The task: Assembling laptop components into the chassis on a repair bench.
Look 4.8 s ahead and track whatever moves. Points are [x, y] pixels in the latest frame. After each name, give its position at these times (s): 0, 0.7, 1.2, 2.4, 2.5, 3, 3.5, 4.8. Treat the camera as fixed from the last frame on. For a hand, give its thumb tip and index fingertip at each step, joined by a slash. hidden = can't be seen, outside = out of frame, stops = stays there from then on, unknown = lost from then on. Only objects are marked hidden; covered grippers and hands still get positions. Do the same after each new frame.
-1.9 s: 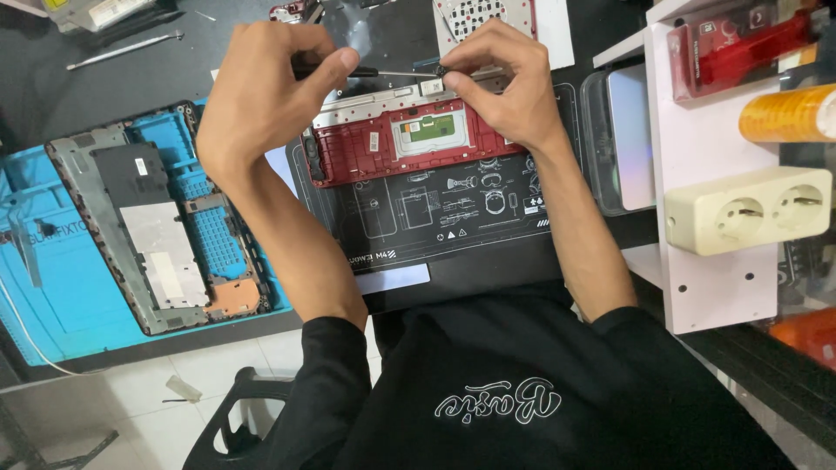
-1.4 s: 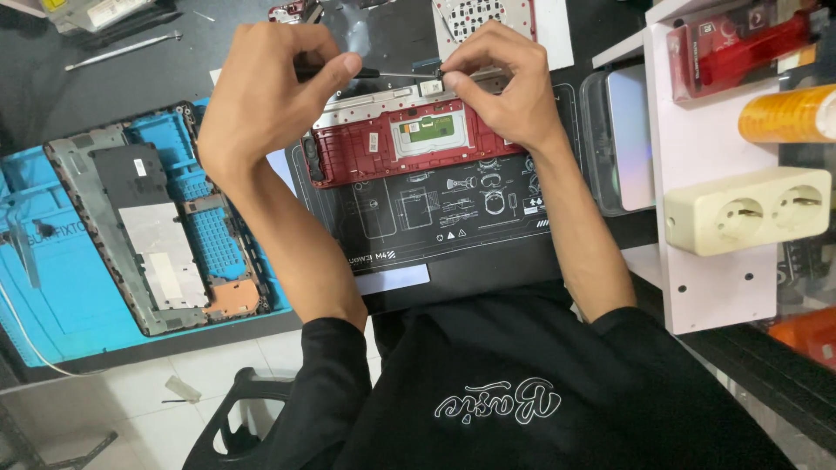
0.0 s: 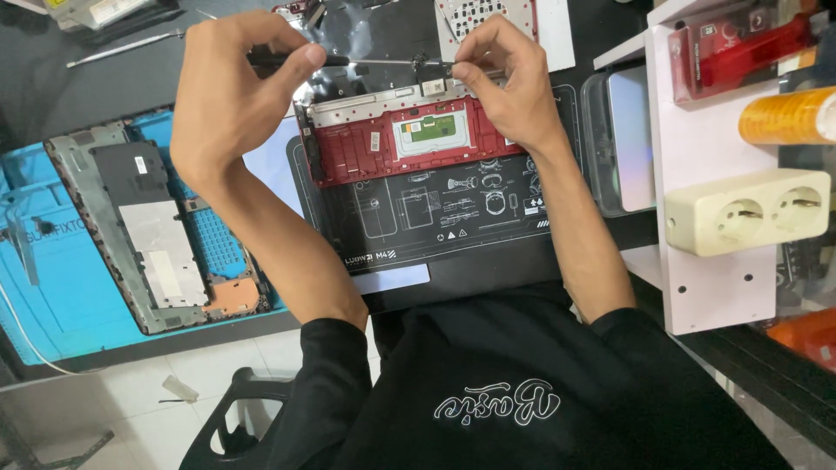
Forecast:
black-handled precision screwdriver: [340, 60] [336, 54] [338, 56] [349, 57] [349, 56] [359, 93] [365, 93] hidden
left hand: [309, 56]/[301, 55] [313, 46]/[297, 44] [311, 49]/[301, 39] [317, 57]/[305, 44] [311, 67]/[304, 51] [349, 75]/[331, 74] [361, 76]/[344, 69] [394, 78]/[387, 69]

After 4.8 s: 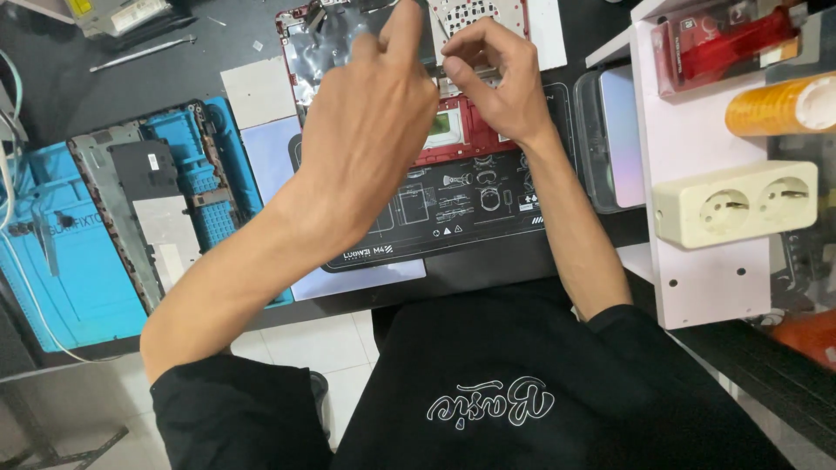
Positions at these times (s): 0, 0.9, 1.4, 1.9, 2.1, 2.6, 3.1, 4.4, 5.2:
left hand: [386, 82]/[379, 74] [395, 89]/[394, 76] [404, 79]/[410, 56] [400, 81]/[404, 66] [406, 73]/[397, 64] [404, 90]/[407, 82] [405, 96]/[412, 80] [412, 87]/[415, 78] [331, 36]/[322, 37]

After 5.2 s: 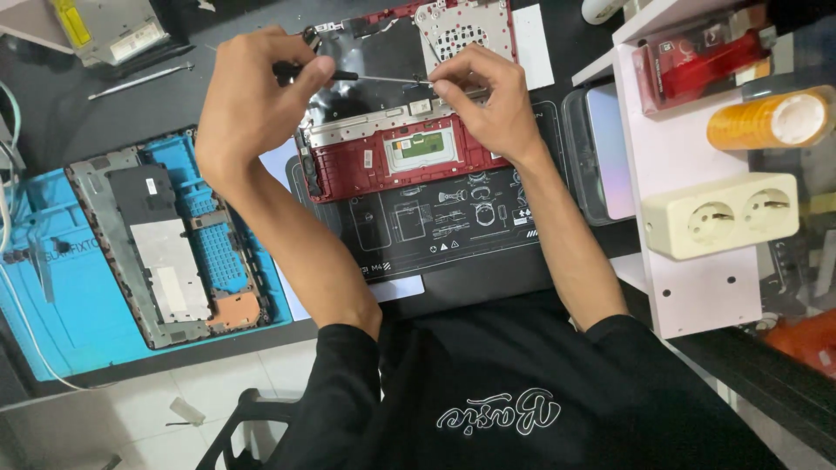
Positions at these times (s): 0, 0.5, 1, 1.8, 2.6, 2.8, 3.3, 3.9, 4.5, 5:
black-handled precision screwdriver: [350, 76] [352, 78] [356, 79] [358, 83] [337, 74] [334, 71] [335, 71] [333, 73] [333, 71] [379, 75]
left hand: [327, 65]/[318, 66] [332, 70]/[317, 64] [339, 72]/[324, 66] [339, 70]/[326, 72] [309, 67]/[299, 66] [305, 69]/[296, 64] [304, 67]/[298, 65] [308, 66]/[295, 66] [314, 74]/[294, 54] [380, 49]/[365, 23]
right hand: [439, 86]/[437, 80] [435, 90]/[439, 80] [435, 90]/[442, 81] [438, 86]/[437, 81] [448, 70]/[449, 66] [447, 71]/[449, 65] [448, 67]/[447, 72] [444, 73]/[445, 68] [440, 79]/[443, 74] [451, 76]/[445, 74]

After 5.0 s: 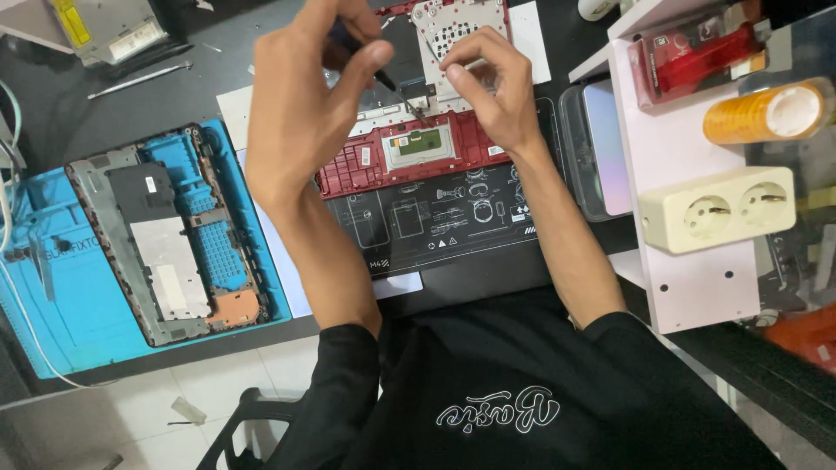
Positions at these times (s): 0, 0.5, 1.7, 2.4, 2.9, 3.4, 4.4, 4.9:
black-handled precision screwdriver: [379, 74] [413, 71] hidden hidden hidden [358, 88] [370, 119] [368, 116]
left hand: [380, 49]/[364, 23] [424, 40]/[413, 22] [407, 126]/[414, 97] [421, 113]/[428, 100] [396, 107]/[406, 81] [337, 75]/[325, 97] [352, 108]/[356, 135] [347, 107]/[354, 131]
right hand: [452, 74]/[446, 73] [450, 69]/[448, 72] [452, 61]/[451, 67] [458, 58]/[453, 62] [457, 57]/[452, 65] [459, 63]/[441, 54] [445, 80]/[444, 67] [437, 90]/[441, 79]

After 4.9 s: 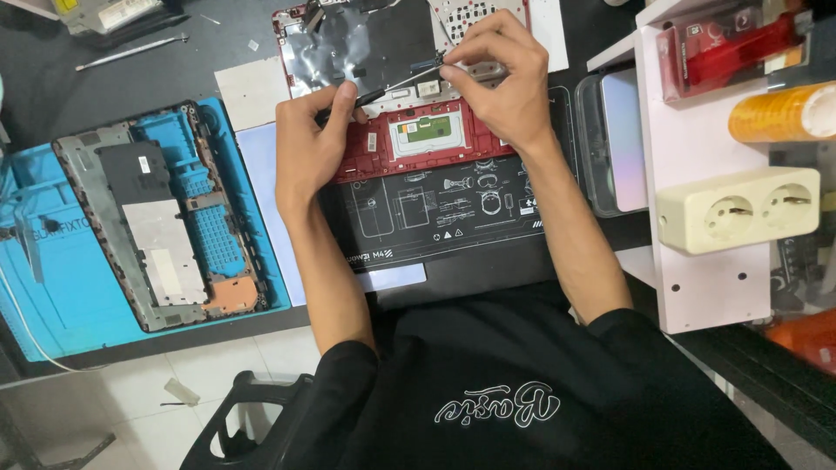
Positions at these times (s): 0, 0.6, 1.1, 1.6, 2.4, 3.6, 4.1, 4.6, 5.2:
black-handled precision screwdriver: [374, 95] [379, 94] [375, 97] [373, 100] [382, 100] [386, 102] [356, 103] [357, 109] [346, 117]
left hand: [351, 84]/[357, 111] [366, 99]/[356, 113] [358, 93]/[367, 114] [352, 91]/[360, 129] [364, 94]/[368, 127] [372, 98]/[370, 122] [334, 100]/[339, 128] [338, 104]/[341, 130] [327, 111]/[332, 134]

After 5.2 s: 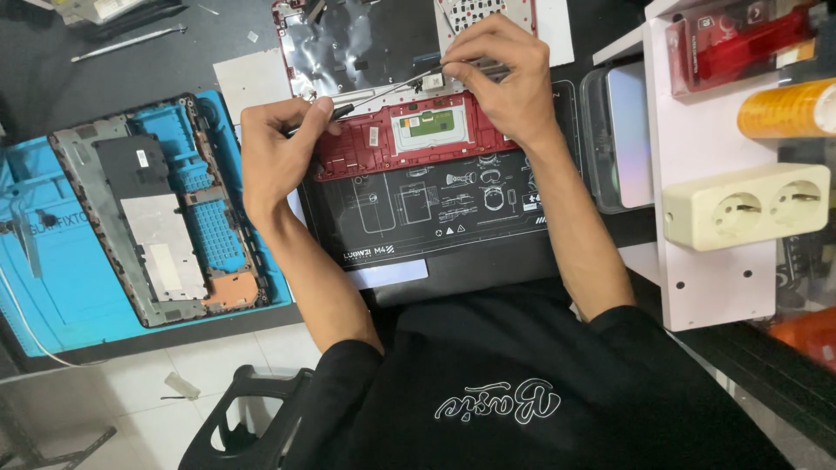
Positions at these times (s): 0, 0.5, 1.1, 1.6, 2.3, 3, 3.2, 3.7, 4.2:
black-handled precision screwdriver: [346, 110] [340, 101] [340, 105] [352, 71] [396, 73] [439, 41] hidden hidden hidden
left hand: [327, 103]/[332, 127] [318, 96]/[322, 119] [324, 106]/[318, 111] [335, 71]/[322, 64] [393, 76]/[378, 72] [428, 74]/[438, 66] [447, 72]/[407, 71] [408, 94]/[440, 66] [447, 80]/[454, 63]
right hand: [446, 68]/[450, 58] [451, 62]/[455, 52] [445, 74]/[447, 64] [441, 71]/[445, 41] [478, 60]/[473, 77] [475, 52]/[470, 68] [475, 49]/[469, 64] [471, 47]/[472, 58] [473, 41]/[470, 51]

